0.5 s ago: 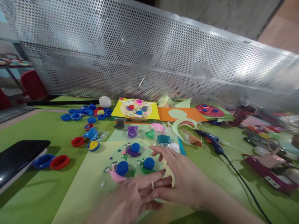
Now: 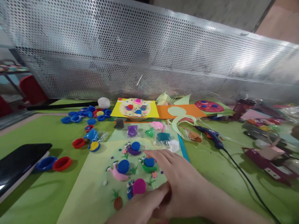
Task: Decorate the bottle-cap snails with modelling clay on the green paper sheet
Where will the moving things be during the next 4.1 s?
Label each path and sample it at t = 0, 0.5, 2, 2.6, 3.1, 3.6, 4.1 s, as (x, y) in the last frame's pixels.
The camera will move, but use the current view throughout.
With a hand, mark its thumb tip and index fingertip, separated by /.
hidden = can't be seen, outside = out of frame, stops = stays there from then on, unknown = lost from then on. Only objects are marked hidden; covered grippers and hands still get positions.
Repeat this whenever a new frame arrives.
thin white clay strip: (153, 183) (154, 185) (155, 186) (150, 182) (149, 179) (149, 178) (153, 175)
left hand: (155, 204)/(170, 188) (135, 162)/(162, 163) (148, 159)/(168, 164) (131, 156)/(161, 163) (132, 154)/(156, 164) unknown
right hand: (155, 206)/(143, 153) (153, 195)/(149, 150) (153, 199)/(147, 155) (157, 174)/(151, 163) (153, 186)/(149, 176) (157, 174)/(152, 177) (157, 174)/(150, 172)

